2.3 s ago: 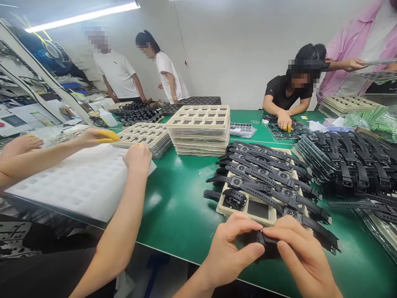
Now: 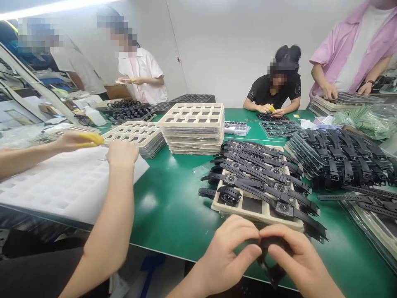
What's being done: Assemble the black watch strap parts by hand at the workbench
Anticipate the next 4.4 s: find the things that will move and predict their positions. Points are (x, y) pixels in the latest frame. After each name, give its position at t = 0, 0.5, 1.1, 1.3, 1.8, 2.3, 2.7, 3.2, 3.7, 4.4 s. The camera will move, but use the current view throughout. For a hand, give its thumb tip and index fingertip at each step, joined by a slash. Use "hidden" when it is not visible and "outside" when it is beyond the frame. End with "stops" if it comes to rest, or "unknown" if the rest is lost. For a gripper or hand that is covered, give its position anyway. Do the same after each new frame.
black smartwatch with strap: (273, 255) outside (253, 201) stops
black smartwatch with strap: (283, 209) (283, 209) (284, 208) (284, 208) (284, 207) (323, 217) outside (230, 236) (264, 253) (271, 248)
left hand: (265, 253)/(269, 244) (261, 292)/(265, 283) (224, 243)/(231, 241) (224, 245)/(230, 246) (225, 242)/(231, 243) (227, 242)/(233, 243) (232, 259)/(243, 229) (216, 219)/(229, 218) (253, 250)/(250, 245) (271, 260)/(272, 245)
right hand: (267, 244)/(260, 238) (266, 281)/(264, 286) (252, 197)/(253, 194) (247, 203)/(247, 202) (286, 212)/(292, 210) (333, 209)/(307, 196) outside unknown

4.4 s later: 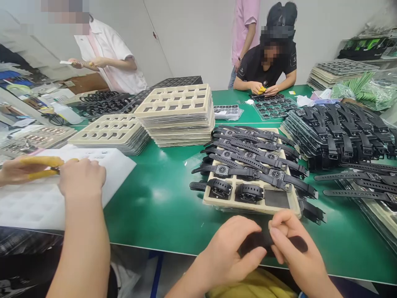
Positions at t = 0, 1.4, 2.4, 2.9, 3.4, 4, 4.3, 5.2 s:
black smartwatch with strap: (265, 242) (256, 234) (250, 231) (252, 235) (251, 239) (245, 241) (243, 237) (256, 258)
left hand: (266, 255)/(266, 239) (250, 233)/(262, 221) (250, 236)/(254, 216) (247, 237)/(254, 221) (249, 244)/(260, 225) (241, 242)/(253, 233) (242, 235)/(251, 222) (250, 239)/(266, 258)
right hand: (271, 226)/(272, 232) (262, 228)/(263, 229) (252, 224)/(253, 227) (255, 224)/(256, 226) (254, 227)/(250, 214) (246, 246)/(244, 232) (250, 241)/(245, 238) (258, 193)/(257, 203)

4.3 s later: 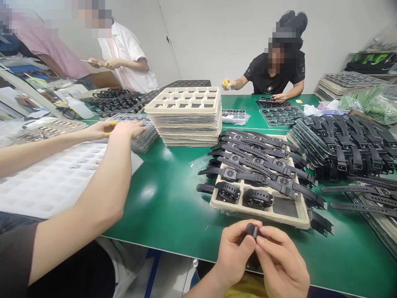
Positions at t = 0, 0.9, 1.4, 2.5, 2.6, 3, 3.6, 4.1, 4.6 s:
black smartwatch with strap: (253, 243) (268, 264) (268, 261) (276, 232) (275, 231) (269, 223) (250, 242) (271, 243) (277, 253)
left hand: (252, 240)/(261, 228) (262, 245)/(276, 266) (272, 251)/(280, 262) (264, 248)/(276, 239) (262, 245)/(274, 238) (260, 234)/(269, 234) (232, 224)/(243, 220) (266, 249)/(267, 235) (269, 254)/(272, 239)
right hand: (258, 248)/(255, 243) (271, 199)/(268, 209) (269, 198)/(264, 200) (279, 222)/(268, 220) (278, 223)/(267, 222) (270, 221)/(255, 219) (255, 250)/(246, 224) (274, 243)/(268, 241) (300, 259)/(296, 229)

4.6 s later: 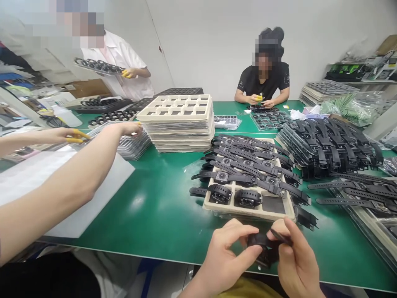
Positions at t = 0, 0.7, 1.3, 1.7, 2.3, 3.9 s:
black smartwatch with strap: (264, 248) (257, 245) (256, 246) (257, 240) (257, 237) (253, 242)
left hand: (258, 250)/(260, 236) (255, 249)/(253, 233) (256, 253)/(254, 237) (254, 247)/(251, 231) (255, 245)/(253, 233) (256, 254)/(253, 229)
right hand: (284, 250)/(279, 222) (270, 249)/(260, 243) (266, 245)/(258, 242) (266, 240)/(261, 237) (266, 239)/(258, 235) (265, 242)/(253, 233)

